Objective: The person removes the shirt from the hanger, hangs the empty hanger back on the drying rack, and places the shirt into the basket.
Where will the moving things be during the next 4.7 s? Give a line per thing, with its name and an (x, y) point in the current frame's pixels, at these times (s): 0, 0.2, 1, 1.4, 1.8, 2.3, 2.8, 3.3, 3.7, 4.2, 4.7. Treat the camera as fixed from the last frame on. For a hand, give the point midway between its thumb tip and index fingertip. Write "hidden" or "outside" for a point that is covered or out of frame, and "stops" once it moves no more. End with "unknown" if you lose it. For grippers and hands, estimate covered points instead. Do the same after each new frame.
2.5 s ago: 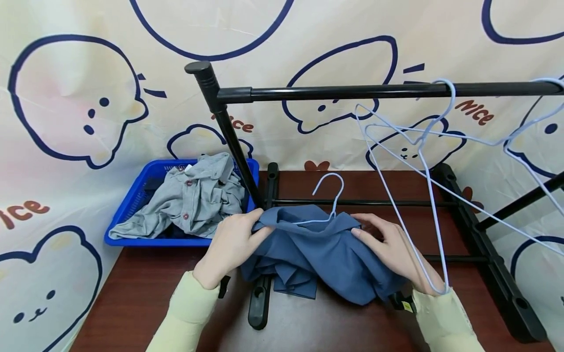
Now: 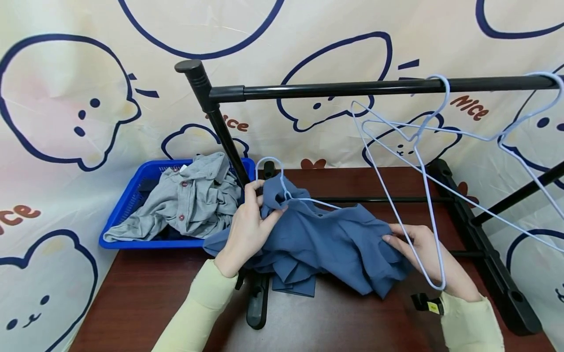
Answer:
dark blue shirt: (317, 241) (317, 240) (308, 238) (306, 240) (306, 240) (306, 245) (307, 246) (310, 251) (311, 256) stops
light blue wire hanger: (293, 205) (290, 203) (287, 200) (290, 203) (294, 204) (312, 206) (312, 207) (304, 209) (307, 218) (312, 224) (326, 226)
left hand: (270, 194) (274, 199) (278, 202) (282, 206) (284, 207) (297, 210) (296, 212) (286, 215) (291, 225) (298, 229) (294, 231)
right hand: (375, 233) (379, 236) (359, 236) (353, 242) (346, 242) (325, 257) (320, 267) (340, 253) (359, 226) (340, 224) (355, 221)

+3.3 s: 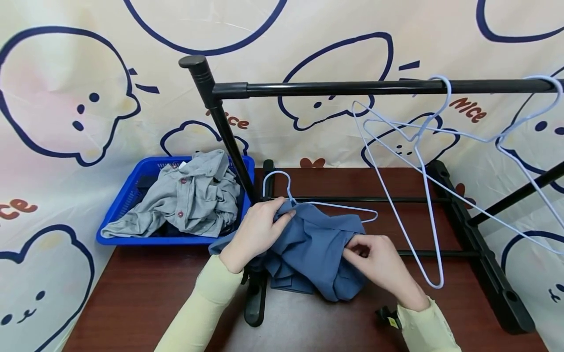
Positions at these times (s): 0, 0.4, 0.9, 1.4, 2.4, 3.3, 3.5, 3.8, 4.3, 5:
light blue wire hanger: (303, 207) (306, 217) (311, 223) (325, 225) (357, 227) (385, 235) (393, 235) (415, 228) (425, 226) (436, 221)
left hand: (286, 213) (290, 223) (298, 227) (293, 229) (294, 231) (294, 233) (294, 232) (293, 231) (300, 205) (293, 142)
right hand: (339, 252) (358, 225) (339, 223) (354, 221) (365, 213) (381, 215) (390, 214) (420, 209) (441, 208) (448, 205)

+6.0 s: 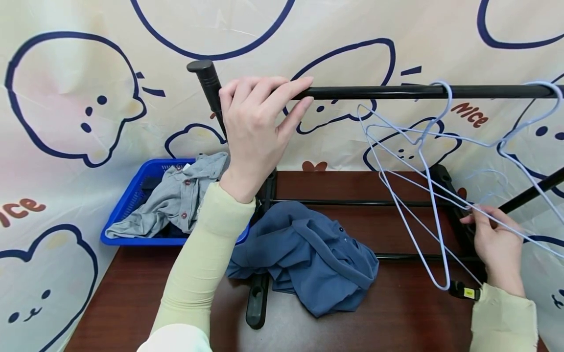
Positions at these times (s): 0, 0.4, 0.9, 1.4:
light blue wire hanger: (453, 223) (458, 228) (451, 239) (467, 237)
right hand: (467, 208) (472, 215) (464, 226) (486, 224)

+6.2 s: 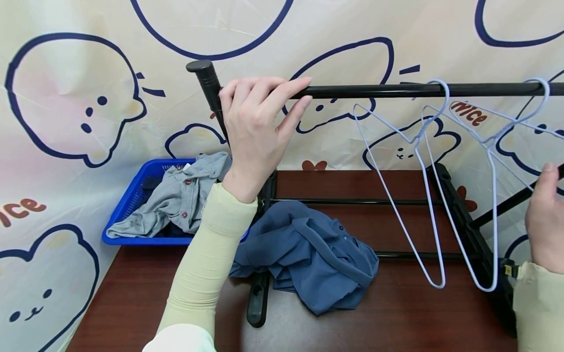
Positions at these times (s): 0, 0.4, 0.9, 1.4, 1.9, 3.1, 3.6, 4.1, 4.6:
dark blue shirt: (309, 256) (309, 256) (309, 256) (309, 256) (309, 256) (308, 252) (305, 254) (301, 252) (298, 252)
left hand: (303, 86) (304, 86) (305, 86) (304, 99) (316, 151) (299, 246) (294, 244) (288, 244) (278, 240)
right hand: outside (504, 172) (450, 190) (389, 219) (352, 248) (334, 237) (310, 256) (307, 247) (310, 247)

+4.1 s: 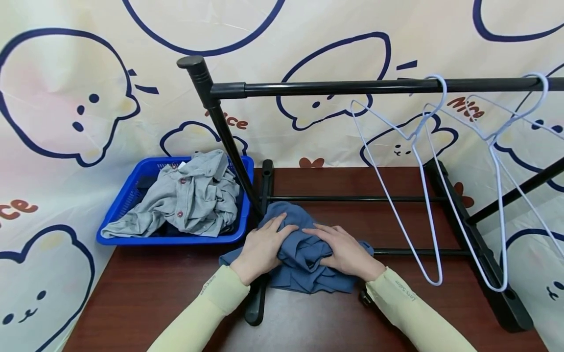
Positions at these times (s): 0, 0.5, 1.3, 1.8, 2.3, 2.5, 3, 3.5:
dark blue shirt: (298, 250) (295, 250) (256, 220) (150, 178) (158, 169) (177, 186) (183, 192) (188, 195)
left hand: (286, 243) (275, 238) (234, 217) (131, 160) (135, 154) (155, 169) (161, 170) (175, 181)
right hand: (305, 246) (308, 246) (268, 226) (182, 188) (176, 172) (185, 180) (188, 188) (195, 198)

